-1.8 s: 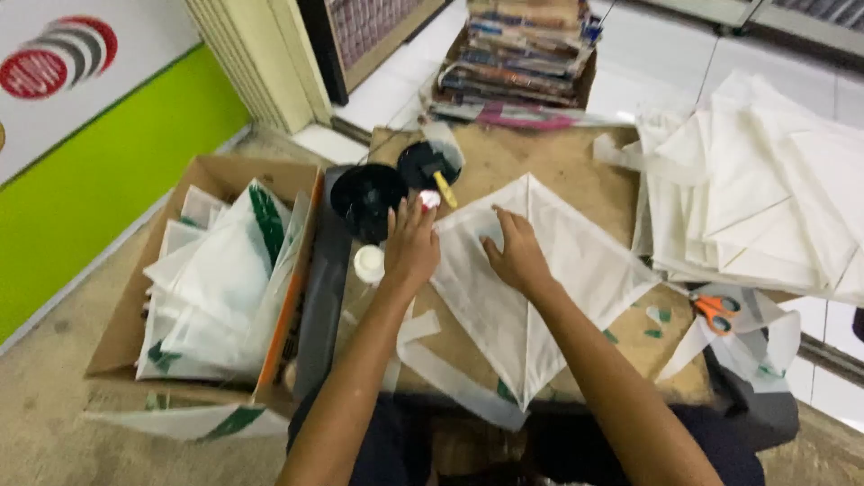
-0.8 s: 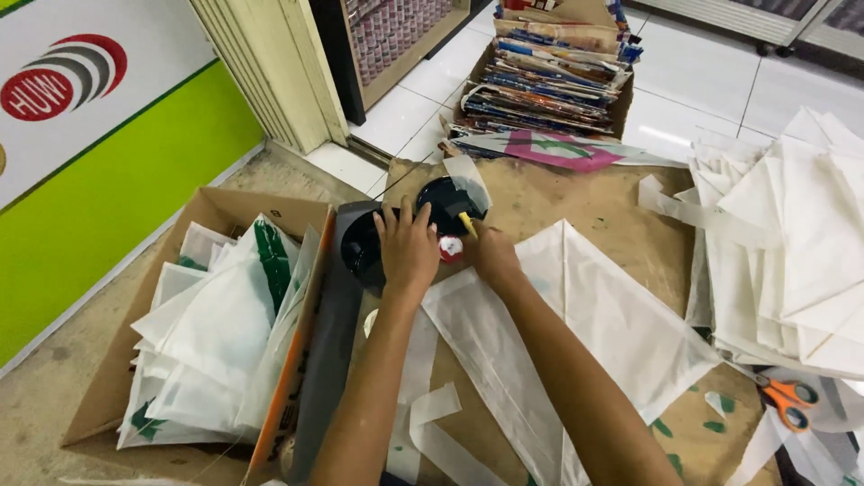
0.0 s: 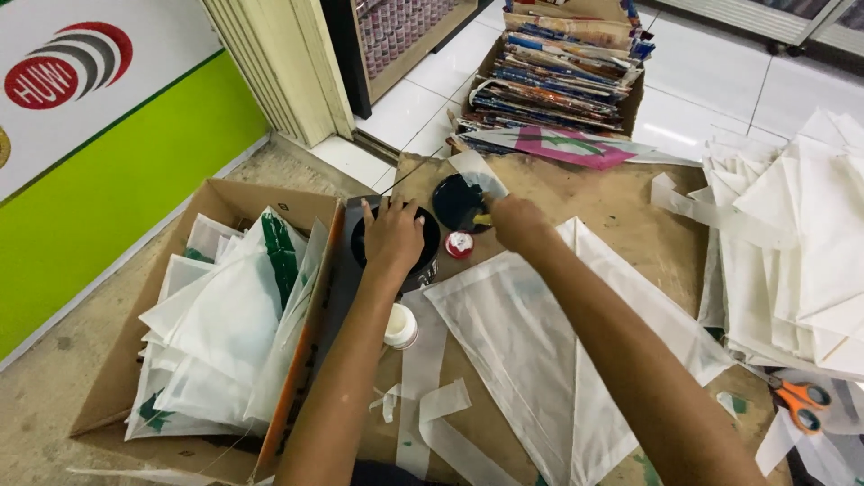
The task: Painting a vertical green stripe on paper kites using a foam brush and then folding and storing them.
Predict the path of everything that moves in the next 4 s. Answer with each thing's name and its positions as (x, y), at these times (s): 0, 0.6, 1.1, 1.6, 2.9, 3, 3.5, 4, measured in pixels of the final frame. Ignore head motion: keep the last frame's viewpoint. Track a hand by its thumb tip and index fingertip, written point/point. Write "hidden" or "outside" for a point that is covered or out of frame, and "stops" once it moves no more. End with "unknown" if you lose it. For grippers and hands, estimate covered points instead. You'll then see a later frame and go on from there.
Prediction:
foam brush with yellow handle: (482, 219) (465, 214) (492, 210) (516, 200) (680, 269) (688, 266) (683, 269) (653, 288)
left hand: (422, 216)/(416, 202) (428, 217)/(421, 204) (429, 224)/(423, 210) (451, 233)/(447, 213) (620, 381)/(613, 333) (610, 385)/(611, 338) (601, 389)/(596, 339) (558, 344)/(563, 317)
right hand: (498, 235)/(496, 218) (484, 222)/(471, 196) (513, 221)/(506, 196) (554, 207)/(549, 181) (695, 295)/(711, 271) (706, 298)/(719, 275) (704, 295)/(723, 276) (701, 298)/(693, 286)

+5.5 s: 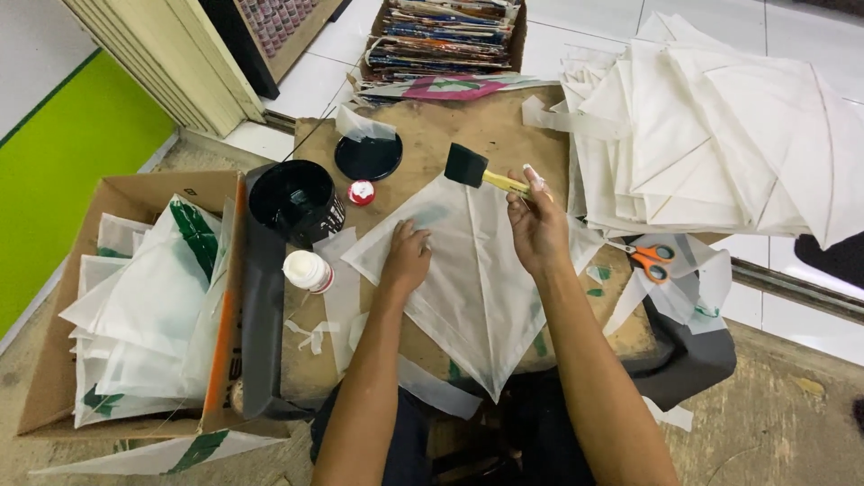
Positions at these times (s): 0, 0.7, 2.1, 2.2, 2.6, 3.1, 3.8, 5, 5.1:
foam brush with yellow handle: (494, 178) (492, 193) (468, 185) (469, 182) (469, 182) (457, 164) (460, 172) (471, 206) (474, 198)
left hand: (425, 249)/(428, 234) (417, 254)/(424, 236) (471, 251)/(443, 210) (471, 250)/(443, 208) (471, 250)/(442, 208) (471, 252)/(435, 199) (469, 253)/(433, 200) (456, 244)/(434, 202) (456, 249)/(434, 203)
right hand: (531, 183)/(526, 169) (525, 185)/(521, 171) (461, 199)/(458, 186) (466, 195)/(458, 182) (465, 193)/(459, 179) (456, 168)/(459, 164) (457, 176)/(465, 179) (465, 212)/(464, 199) (464, 206)/(467, 190)

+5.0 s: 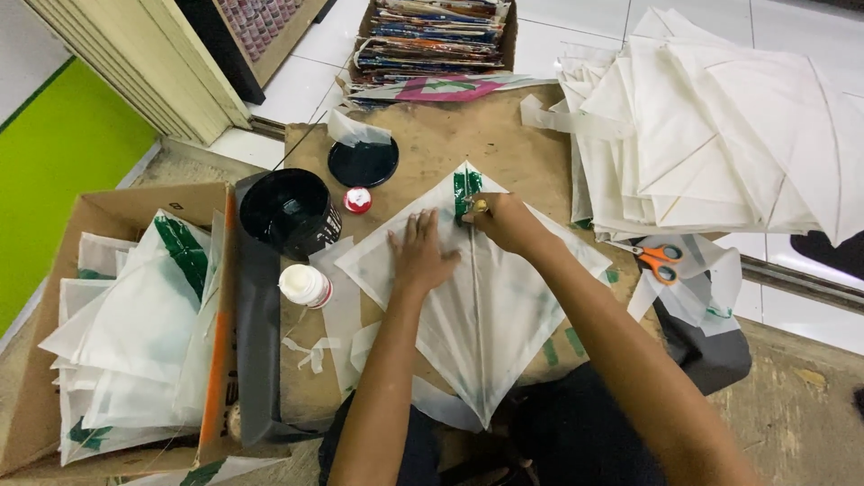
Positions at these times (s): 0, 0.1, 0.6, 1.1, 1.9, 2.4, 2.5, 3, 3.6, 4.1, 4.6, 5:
foam brush with yellow handle: (474, 212) (478, 204) (505, 184) (493, 179) (483, 174) (458, 165) (459, 167) (469, 174) (467, 207) (466, 243) (477, 296) (484, 320)
left hand: (459, 252)/(434, 208) (460, 257)/(435, 209) (489, 275)/(458, 215) (482, 276)/(444, 226) (467, 262)/(434, 216) (455, 257)/(420, 217) (451, 253)/(418, 216) (450, 255)/(417, 215) (445, 257)/(419, 219) (439, 250)/(421, 228) (433, 247)/(420, 227) (431, 247)/(420, 224)
right hand: (468, 219)/(466, 205) (467, 213)/(470, 195) (502, 182)/(503, 168) (494, 175)/(498, 163) (483, 165)/(487, 157) (447, 162)/(455, 158) (454, 159)/(460, 159) (458, 170)/(462, 155) (467, 208)/(462, 203) (465, 252)/(458, 242) (477, 315)/(463, 297) (482, 339)/(470, 321)

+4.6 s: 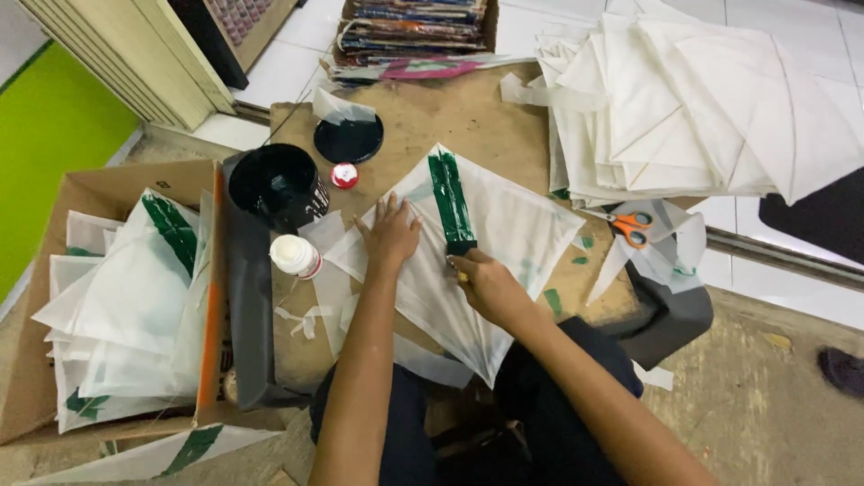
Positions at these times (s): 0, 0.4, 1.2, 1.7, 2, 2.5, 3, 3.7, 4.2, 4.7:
foam brush with yellow handle: (462, 261) (468, 281) (465, 287) (472, 330) (481, 367) (506, 430) (526, 259) (476, 196) (482, 212) (497, 229)
left hand: (419, 217)/(406, 200) (417, 217)/(406, 197) (449, 299)/(446, 276) (450, 300)/(446, 274) (450, 301)/(447, 275) (450, 301)/(445, 276) (459, 282)/(449, 260) (450, 278)/(443, 255) (447, 274)/(442, 254) (444, 274)/(440, 253)
right hand: (462, 278)/(448, 262) (467, 299)/(455, 283) (466, 300)/(455, 288) (471, 350)/(460, 336) (479, 390)/(467, 376) (506, 448)/(488, 427) (536, 245)/(537, 225) (469, 177)/(474, 169) (483, 188)/(482, 190) (503, 206)/(501, 203)

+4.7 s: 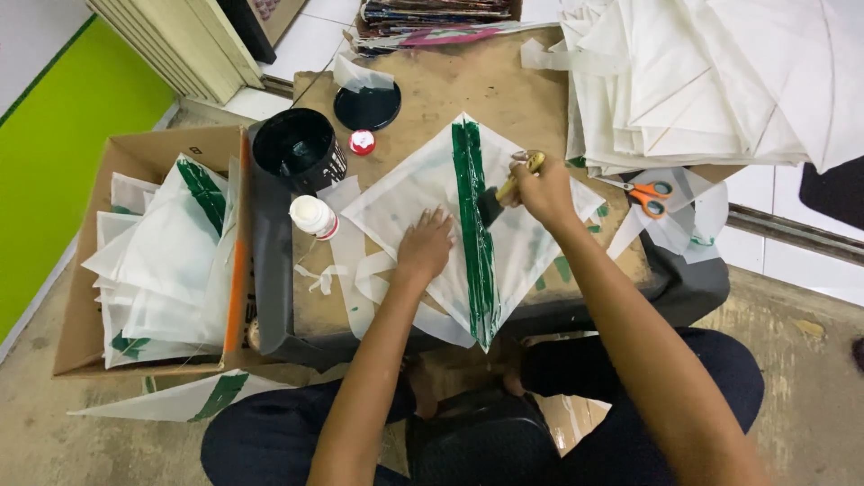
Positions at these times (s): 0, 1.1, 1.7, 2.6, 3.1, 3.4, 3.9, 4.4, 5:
foam brush with yellow handle: (506, 190) (506, 252) (491, 224) (498, 222) (490, 289) (491, 342) (497, 319) (493, 341) (488, 338)
right hand: (512, 166)/(511, 164) (508, 238)/(510, 223) (490, 227)/(482, 214) (494, 234)/(491, 221) (483, 297)/(480, 276) (486, 351)/(477, 334) (495, 337)/(480, 322) (508, 382)/(482, 375) (508, 377)/(479, 371)

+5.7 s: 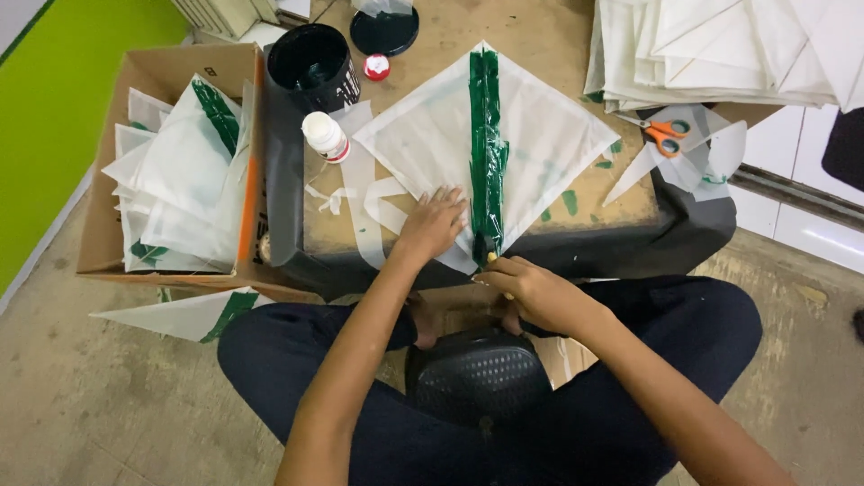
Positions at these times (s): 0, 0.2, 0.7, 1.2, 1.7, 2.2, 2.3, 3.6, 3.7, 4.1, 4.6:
foam brush with yellow handle: (490, 255) (495, 275) (500, 276) (508, 265) (508, 279) (514, 147) (513, 130) (506, 80) (498, 79) (496, 114) (491, 43)
left hand: (465, 220)/(471, 201) (463, 221)/(470, 200) (458, 220)/(470, 201) (456, 219)/(469, 200) (455, 217)/(468, 201) (460, 177)/(466, 166) (456, 173)/(458, 157) (450, 176)/(456, 165) (452, 176)/(458, 163) (449, 172)/(457, 161) (419, 123)/(425, 121)
right hand: (506, 287)/(479, 287) (510, 300)/(490, 300) (512, 305)/(492, 297) (523, 291)/(499, 284) (517, 294)/(496, 291) (518, 173)/(508, 164) (518, 153)/(506, 142) (511, 97)/(497, 81) (500, 94)/(485, 79) (505, 126)/(481, 122) (500, 51)/(497, 17)

